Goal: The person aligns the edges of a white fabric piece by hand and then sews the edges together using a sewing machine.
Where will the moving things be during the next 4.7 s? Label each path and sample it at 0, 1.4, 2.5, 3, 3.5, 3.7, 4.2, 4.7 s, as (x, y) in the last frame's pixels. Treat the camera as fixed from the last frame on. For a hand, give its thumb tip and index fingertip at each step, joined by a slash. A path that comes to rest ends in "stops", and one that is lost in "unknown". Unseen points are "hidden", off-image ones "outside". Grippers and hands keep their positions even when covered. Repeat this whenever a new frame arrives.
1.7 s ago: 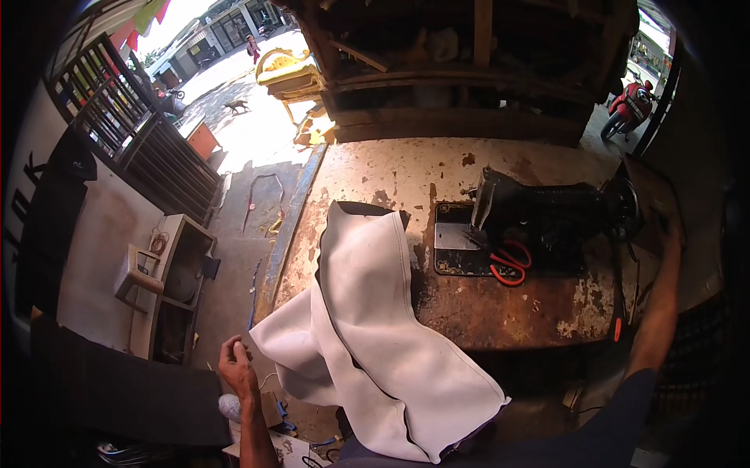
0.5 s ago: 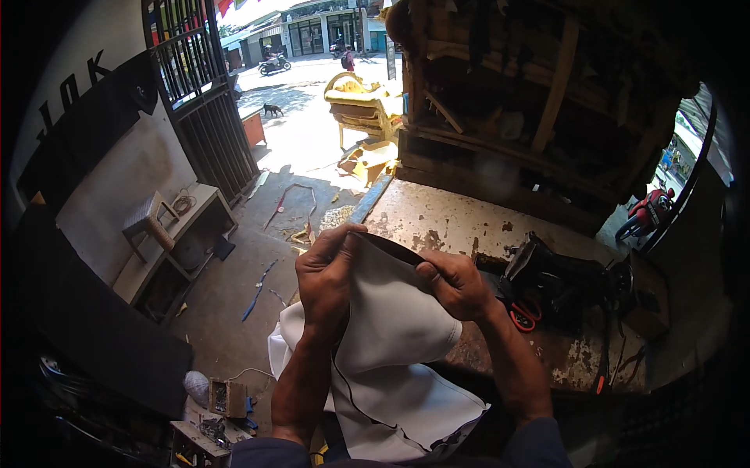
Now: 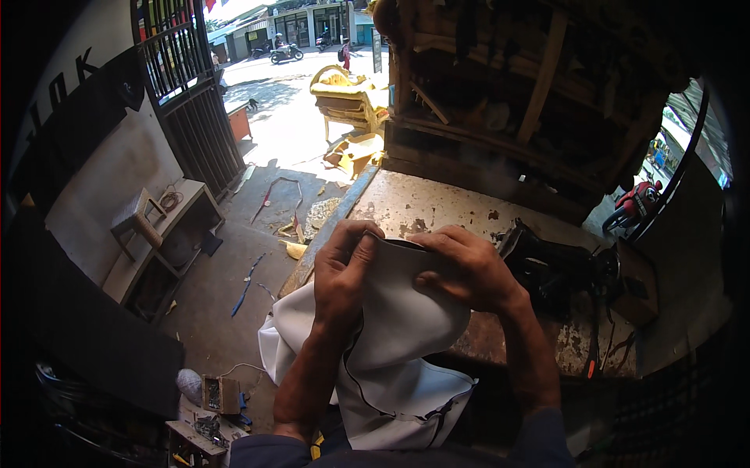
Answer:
white fabric piece: (387, 333) (389, 357) (398, 351) (384, 350) (376, 353) (369, 351) stops
left hand: (375, 237)/(380, 237) (410, 285)/(411, 268) (404, 286)/(406, 275) (388, 278)/(390, 257) (355, 277)/(348, 274) (360, 267)/(355, 244) (420, 272)/(422, 270) (428, 282)/(424, 278)
right hand: (419, 274)/(421, 251) (430, 284)/(435, 265) (507, 292)/(512, 280) (439, 304)/(445, 261) (433, 295)/(438, 275) (423, 305)/(427, 283) (435, 302)/(444, 276) (444, 301)/(445, 293)

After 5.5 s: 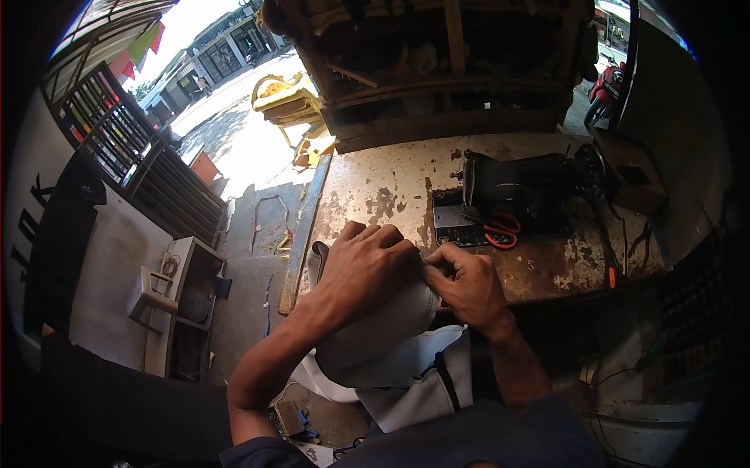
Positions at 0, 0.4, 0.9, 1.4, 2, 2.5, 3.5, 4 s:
left hand: (404, 271)/(406, 257) (405, 266)/(402, 254) (420, 272)/(417, 261) (407, 264)/(401, 256) (415, 277)/(404, 265) (410, 272)/(386, 263) (384, 276)/(369, 270) (379, 280)/(362, 269)
right hand: (423, 272)/(430, 267) (424, 270)/(430, 256) (437, 269)/(438, 260) (431, 265)/(432, 258) (441, 268)/(446, 271) (444, 263)/(447, 269) (438, 259)/(437, 264) (434, 261)/(435, 264)

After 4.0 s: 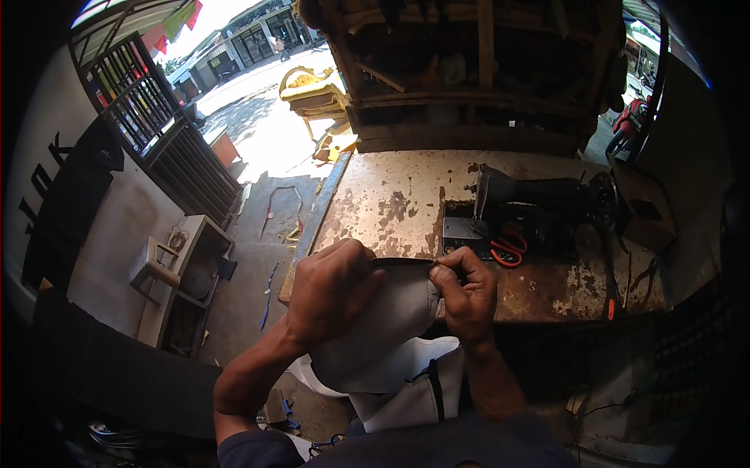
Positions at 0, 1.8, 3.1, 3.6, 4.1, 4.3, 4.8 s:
white fabric piece: (377, 339) (373, 338) (370, 335) (368, 343) (369, 335) (363, 334) (324, 324)
left hand: (380, 278)/(365, 266) (356, 264)/(359, 252) (343, 265)/(346, 254) (349, 263)/(355, 252) (352, 316)/(338, 303) (340, 330)/(331, 320) (247, 302)/(257, 298)
right hand: (437, 268)/(437, 271) (424, 278)/(422, 250) (401, 275)/(406, 265) (369, 272)/(375, 263) (375, 260)/(381, 253) (377, 259)/(381, 253) (364, 245)/(364, 246)

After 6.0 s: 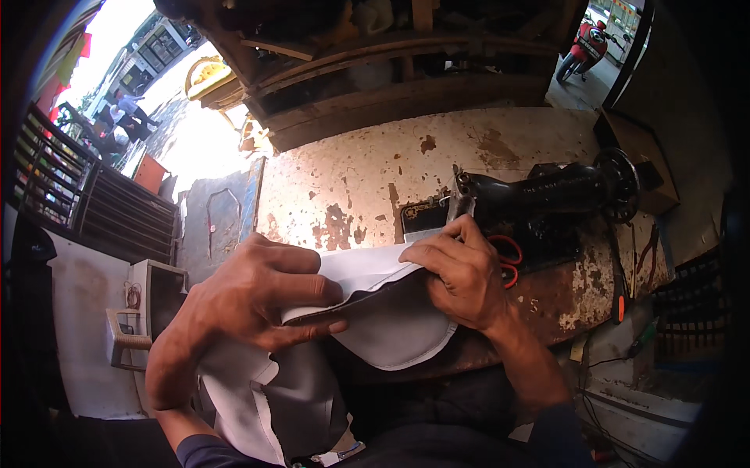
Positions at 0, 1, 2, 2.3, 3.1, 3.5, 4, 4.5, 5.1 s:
white fabric piece: (316, 351) (245, 400) (342, 264) (324, 254) (339, 232) (345, 233) (350, 231) (348, 232) (348, 236)
left hand: (328, 329)/(328, 296) (315, 459)/(292, 457) (366, 66)/(368, 57) (429, 308)/(432, 281) (439, 272)/(433, 245) (451, 278)/(446, 258) (452, 277)/(454, 256) (449, 274)/(451, 260) (454, 270)/(456, 257)
right hand: (430, 268)/(409, 250) (225, 198)/(200, 184) (436, 301)/(438, 310) (440, 301)/(442, 292) (455, 258)/(458, 255) (463, 270)/(463, 270) (462, 273)/(462, 266) (628, 155)/(631, 149) (643, 165)/(633, 172)

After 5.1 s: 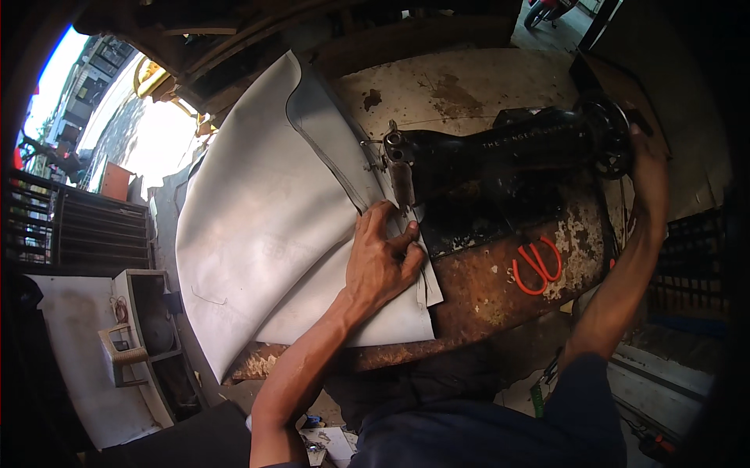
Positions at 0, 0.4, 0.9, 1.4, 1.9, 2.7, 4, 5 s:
white fabric piece: (291, 220) (284, 225) (292, 215) (293, 218) (288, 226) (289, 232) (287, 213) (286, 199)
left hand: (414, 240)/(416, 225) (411, 246)/(411, 226) (412, 242)/(414, 224) (396, 240)/(389, 241) (404, 288)/(406, 275) (400, 283)/(412, 267) (395, 259)/(409, 234) (387, 232)/(397, 215)
right hand: (633, 113)/(620, 119) (533, 186)/(526, 183) (440, 203)/(437, 191) (433, 322)/(428, 305) (422, 345)/(421, 341) (427, 337)/(420, 327) (434, 295)/(420, 287) (426, 276)/(410, 265)

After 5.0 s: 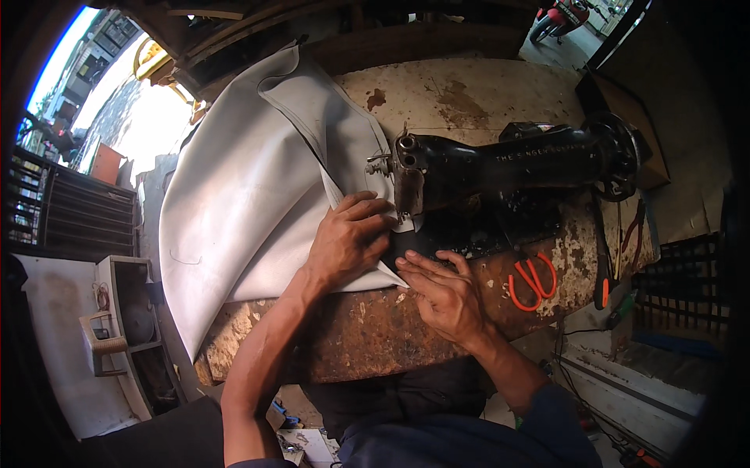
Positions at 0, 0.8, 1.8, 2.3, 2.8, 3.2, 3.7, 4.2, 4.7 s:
left hand: (380, 238)/(392, 222) (379, 234)/(390, 220) (371, 232)/(387, 204) (368, 236)/(373, 205) (371, 232)/(378, 206) (382, 236)/(395, 226) (380, 251)/(389, 221) (387, 241)/(394, 229) (386, 253)/(401, 224)
right hand: (418, 286)/(403, 274) (412, 282)/(398, 270) (410, 277)/(398, 267) (405, 274)/(395, 260) (415, 163)/(407, 144) (396, 291)/(396, 272) (394, 292)/(395, 279) (398, 291)/(400, 282) (415, 147)/(412, 140)

